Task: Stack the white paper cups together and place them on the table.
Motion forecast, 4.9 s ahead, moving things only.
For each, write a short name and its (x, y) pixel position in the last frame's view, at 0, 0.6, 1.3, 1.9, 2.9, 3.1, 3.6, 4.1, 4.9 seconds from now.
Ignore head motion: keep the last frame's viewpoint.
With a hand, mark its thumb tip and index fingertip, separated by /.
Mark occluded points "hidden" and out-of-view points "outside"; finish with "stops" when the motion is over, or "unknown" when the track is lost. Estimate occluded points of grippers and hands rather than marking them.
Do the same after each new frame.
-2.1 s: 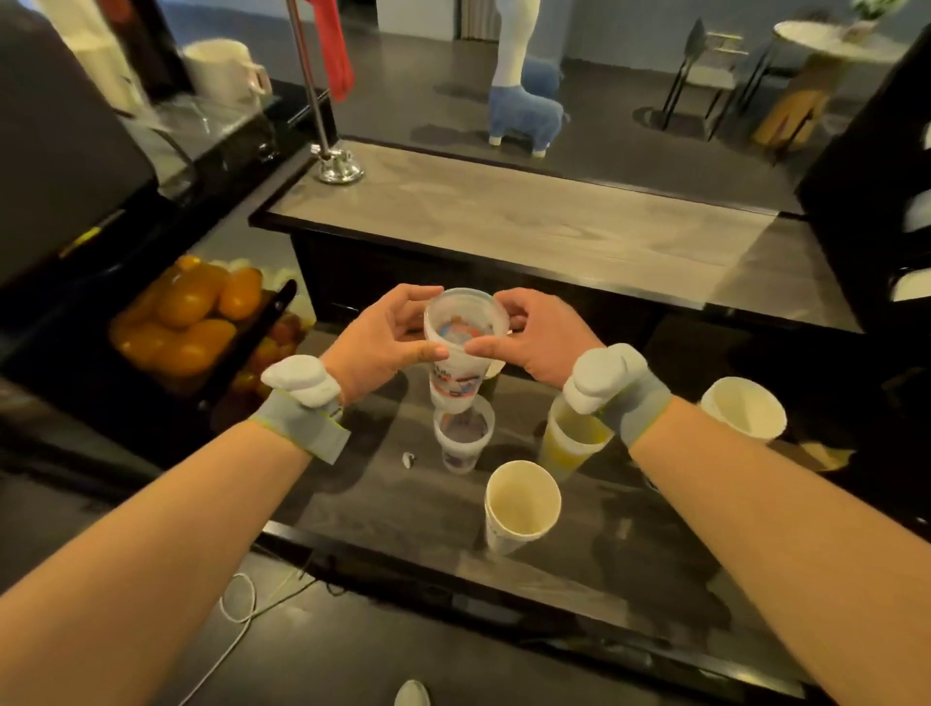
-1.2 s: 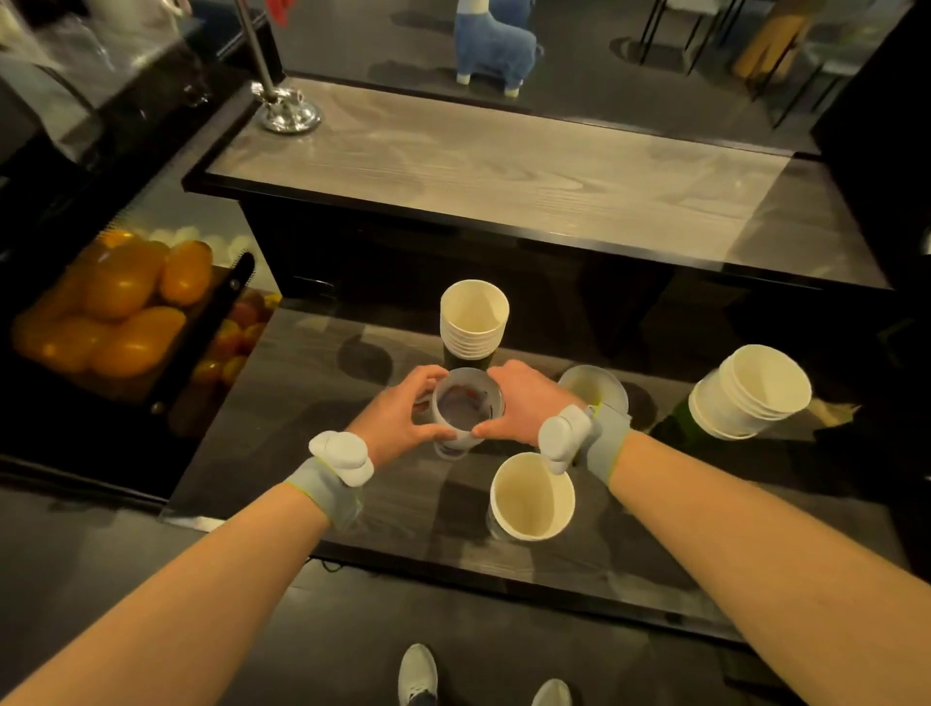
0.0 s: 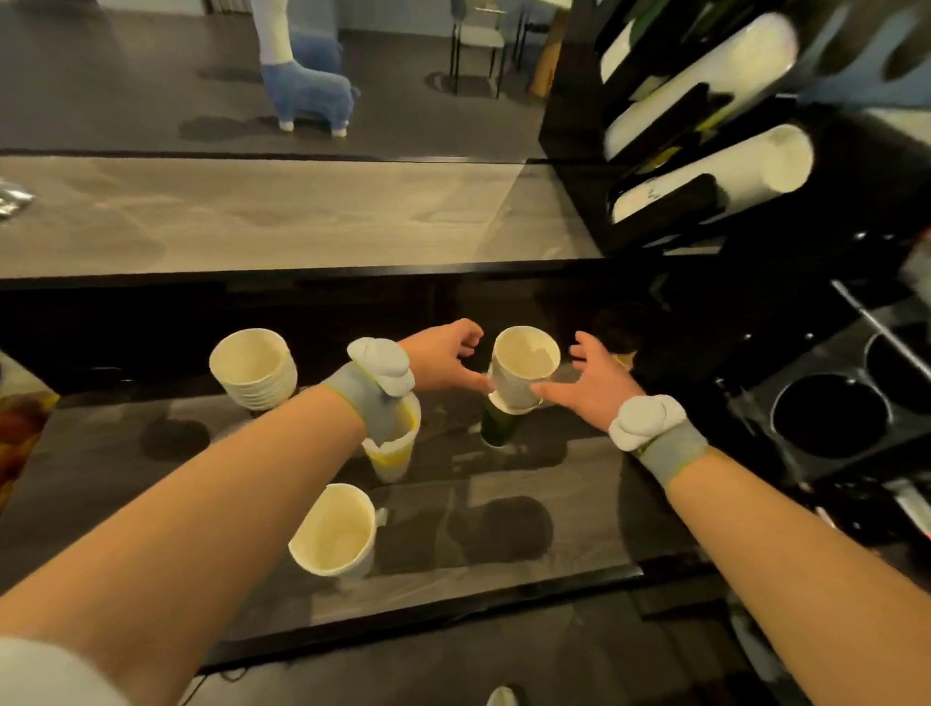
stack of white paper cups: (521, 368) (519, 368) (526, 338) (515, 286) (372, 336) (377, 330) (387, 329) (393, 315) (364, 374)
left hand: (495, 389)/(484, 337) (502, 386)/(492, 350) (511, 366)/(497, 317) (519, 286)/(488, 229) (390, 345)/(361, 283) (393, 344)/(364, 279) (401, 346)/(372, 283) (413, 379)/(387, 313) (355, 388)/(342, 316)
right hand: (529, 389)/(576, 331) (521, 394)/(544, 355) (531, 334)/(557, 305) (512, 277)/(537, 232) (353, 332)/(385, 272) (357, 331)/(388, 266) (365, 334)/(398, 270) (371, 318)/(405, 262) (344, 345)/(375, 274)

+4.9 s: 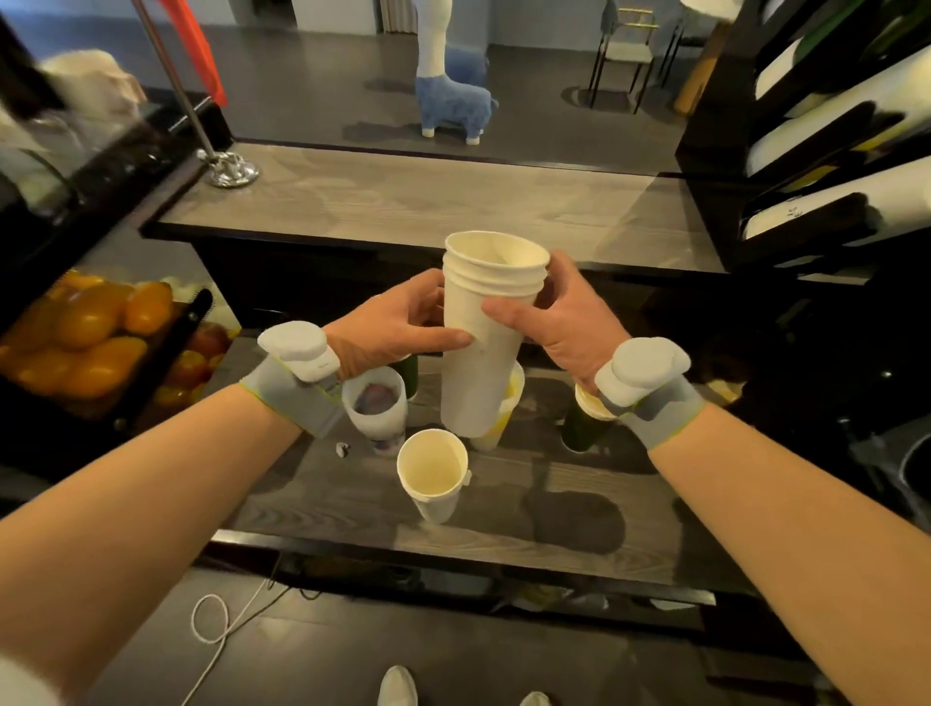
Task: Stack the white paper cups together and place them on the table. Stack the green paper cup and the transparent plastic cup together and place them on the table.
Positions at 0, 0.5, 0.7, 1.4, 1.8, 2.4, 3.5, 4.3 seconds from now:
stack of white paper cups: (486, 332) (439, 409) (431, 435) (432, 457) stops
green paper cup: (585, 422) (585, 422) (585, 422) (585, 422) (585, 422) (608, 371) (320, 290) (359, 268)
clear plastic cup with yellow print: (604, 390) (604, 390) (604, 390) (604, 390) (604, 390) (643, 331) (502, 329) (479, 379)
left hand: (481, 338)/(474, 284) (433, 441)/(427, 367) (429, 464)/(423, 375) (440, 449)/(441, 394) (556, 384)/(556, 348) (603, 360)/(594, 319) (347, 298)/(319, 243) (373, 290)/(338, 223)
right hand: (482, 299)/(511, 250) (428, 425)/(452, 351) (429, 464)/(443, 386) (489, 467)/(490, 411) (591, 411)/(641, 356) (622, 359)/(652, 312) (498, 316)/(536, 264) (458, 376)/(496, 314)

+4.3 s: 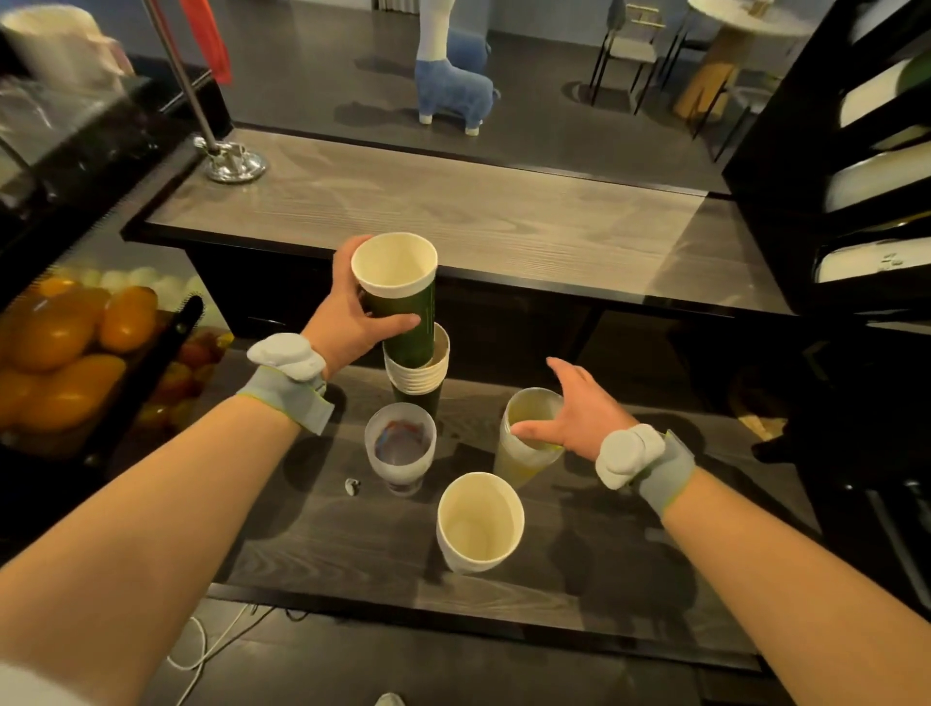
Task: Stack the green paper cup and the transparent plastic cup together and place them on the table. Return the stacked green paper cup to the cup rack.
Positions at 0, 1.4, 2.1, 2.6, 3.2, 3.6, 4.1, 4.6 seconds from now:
stack of green paper cups: (419, 378) (414, 278) (678, 70) outside outside outside outside outside
left hand: (414, 322)/(374, 241) (398, 229)/(397, 221) outside outside outside outside outside outside
right hand: (509, 427)/(546, 351) (418, 280)/(446, 260) (715, 201)/(745, 154) unknown

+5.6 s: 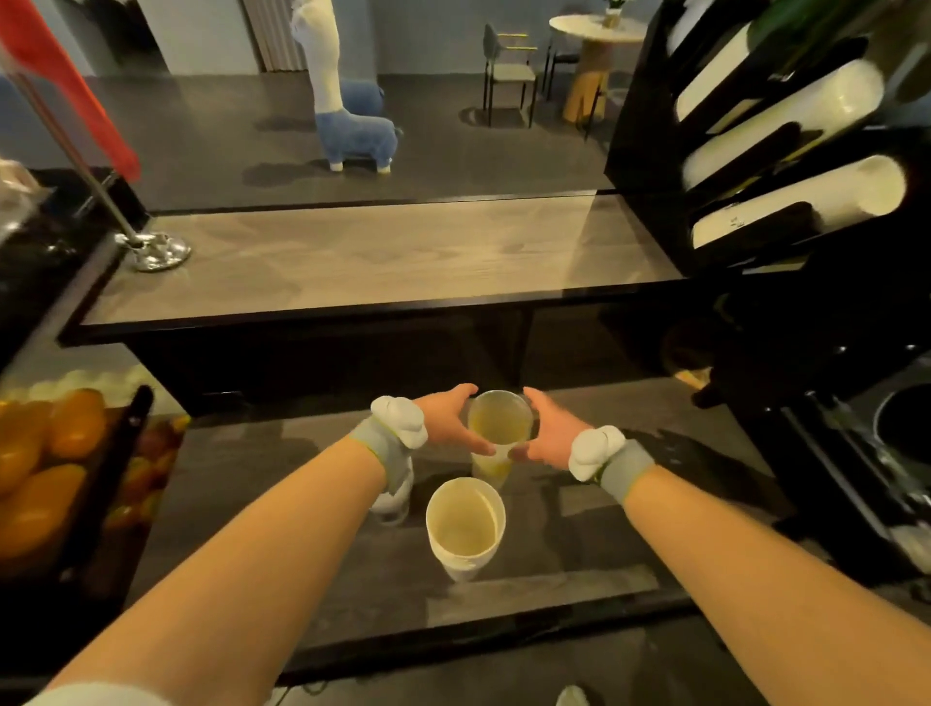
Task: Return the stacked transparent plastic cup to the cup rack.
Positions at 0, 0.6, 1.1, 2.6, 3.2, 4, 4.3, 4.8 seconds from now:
stack of clear plastic cups with yellow print: (498, 432) (506, 400) (606, 269) outside (893, 57) (843, 88) stops
left hand: (496, 453)/(474, 390) (505, 433)/(499, 391) (620, 270)/(599, 207) (879, 101)/(859, 14) (853, 114)/(830, 60) (818, 116)/(793, 107) (708, 225)/(691, 224) (531, 480)/(504, 435)
right hand: (507, 455)/(520, 394) (504, 437)/(501, 393) (604, 286)/(618, 230) outside outside (920, 6)/outside (737, 165)/(739, 126) (530, 511)/(530, 448)

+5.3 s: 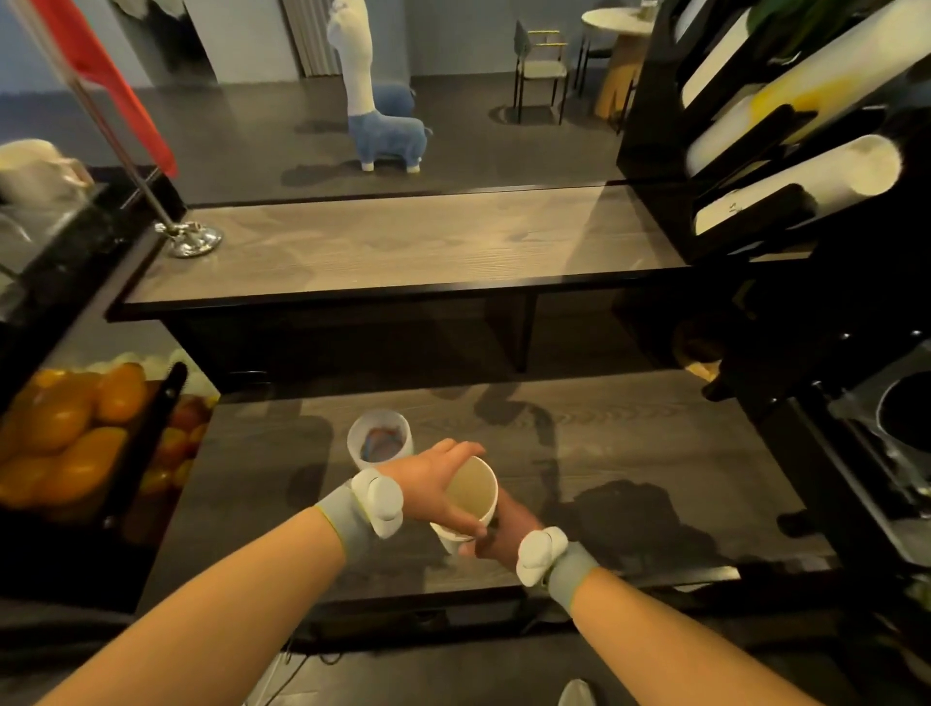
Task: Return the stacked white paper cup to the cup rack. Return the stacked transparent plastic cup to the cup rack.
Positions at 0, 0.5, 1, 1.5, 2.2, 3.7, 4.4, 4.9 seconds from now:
clear plastic cups with red and blue print: (380, 441) (380, 441) (380, 441) (380, 441) (380, 441) (380, 441) (383, 446) (424, 262)
stack of white paper cups: (465, 502) (548, 404) (697, 227) outside outside (864, 166) stops
left hand: (484, 533)/(482, 448) (562, 417)/(545, 302) (721, 193)/(628, 112) (859, 159)/(861, 52) (830, 191)/(813, 156) (456, 338)/(446, 325) (392, 484)/(379, 428) (442, 280)/(405, 160)
right hand: (469, 550)/(465, 488) (553, 412)/(553, 378) (741, 319)/(747, 290) outside outside (533, 351)/(536, 318) (394, 479)/(380, 444) (428, 254)/(450, 240)

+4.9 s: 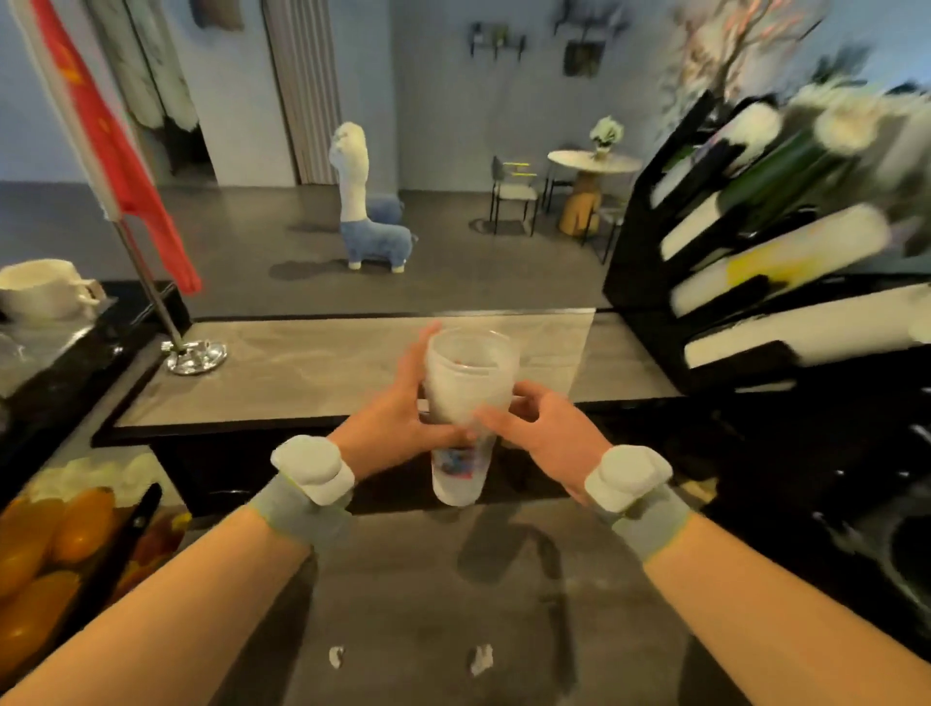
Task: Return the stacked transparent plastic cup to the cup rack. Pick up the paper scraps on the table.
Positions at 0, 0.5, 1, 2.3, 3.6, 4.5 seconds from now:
clear plastic cups with red and blue print: (465, 415) (831, 95) outside (840, 71) hidden hidden
left hand: (479, 429)/(446, 316) (770, 96)/(675, 76) (847, 63)/outside (794, 107)/(756, 99) (449, 504)/(443, 510) (339, 669)/(343, 666)
right hand: (473, 410)/(484, 387) (819, 186)/(822, 184) outside (826, 65)/(849, 94) (542, 473)/(550, 473) (486, 660)/(486, 642)

